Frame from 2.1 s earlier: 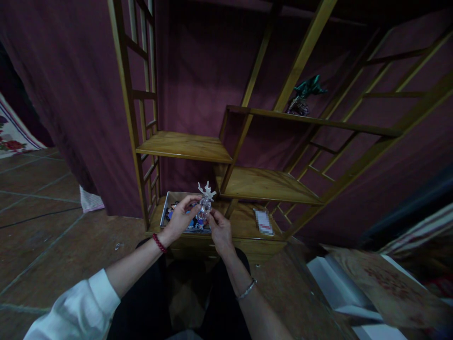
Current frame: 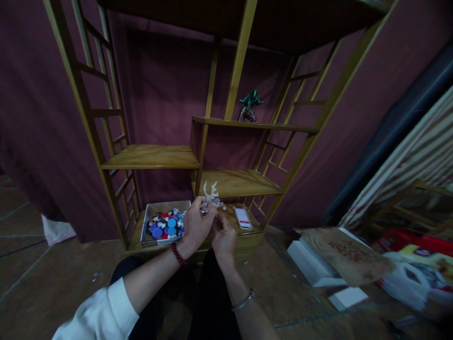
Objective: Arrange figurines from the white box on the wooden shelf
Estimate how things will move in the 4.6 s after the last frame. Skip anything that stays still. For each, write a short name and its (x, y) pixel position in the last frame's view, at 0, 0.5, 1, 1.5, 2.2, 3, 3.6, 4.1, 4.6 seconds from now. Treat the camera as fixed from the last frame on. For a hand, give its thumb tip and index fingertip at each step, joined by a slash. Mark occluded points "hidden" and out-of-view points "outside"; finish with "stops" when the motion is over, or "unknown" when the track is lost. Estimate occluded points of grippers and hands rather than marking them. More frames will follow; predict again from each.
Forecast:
silver antlered figurine: (210, 200) (233, 194) (252, 187) (276, 172) (325, 118) (324, 86) (311, 87) (303, 94) (299, 98)
left hand: (214, 205)/(211, 204) (231, 207)/(231, 199) (248, 208)/(249, 205) (272, 195)/(275, 194) (317, 149)/(316, 147) (319, 115)/(315, 119) (308, 109)/(302, 116) (301, 114)/(295, 119) (296, 116)/(291, 120)
right hand: (211, 217)/(210, 212) (234, 211)/(231, 205) (253, 204)/(250, 200) (277, 189)/(274, 184) (321, 140)/(316, 137) (319, 109)/(315, 110) (308, 108)/(305, 109) (300, 112)/(298, 113) (295, 114)/(293, 115)

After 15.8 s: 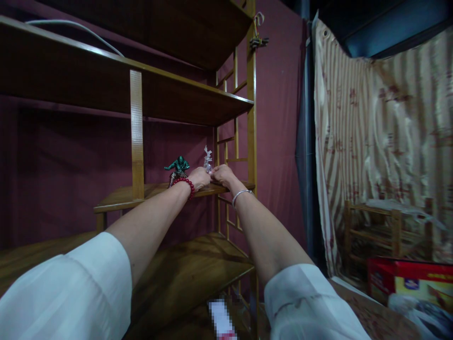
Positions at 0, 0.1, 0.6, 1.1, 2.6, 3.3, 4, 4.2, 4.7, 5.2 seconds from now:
left hand: (216, 181)/(211, 181) (216, 181)/(211, 181) (215, 181)/(210, 181) (209, 182)/(207, 181) (165, 254)/(181, 246) outside outside outside outside outside
right hand: (211, 178)/(208, 178) (210, 178)/(208, 178) (210, 178)/(209, 178) (211, 178)/(211, 177) (187, 195)/(188, 198) outside outside outside outside outside

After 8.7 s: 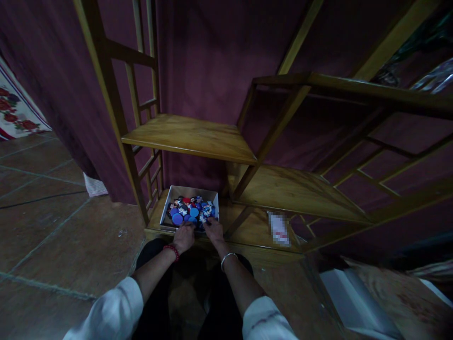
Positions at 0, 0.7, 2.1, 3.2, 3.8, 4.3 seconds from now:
small blue and white figurine: hidden (201, 222) (192, 221) stops
left hand: (191, 233)/(198, 230) (192, 224)/(196, 216) (192, 222)/(192, 219) (189, 219)/(187, 218) (189, 220)/(189, 219) (188, 218)/(185, 217)
right hand: (206, 223)/(206, 220) (205, 222)/(204, 218) (195, 218)/(194, 215) (200, 220)/(197, 214) (199, 220)/(197, 215) (209, 218)/(206, 214)

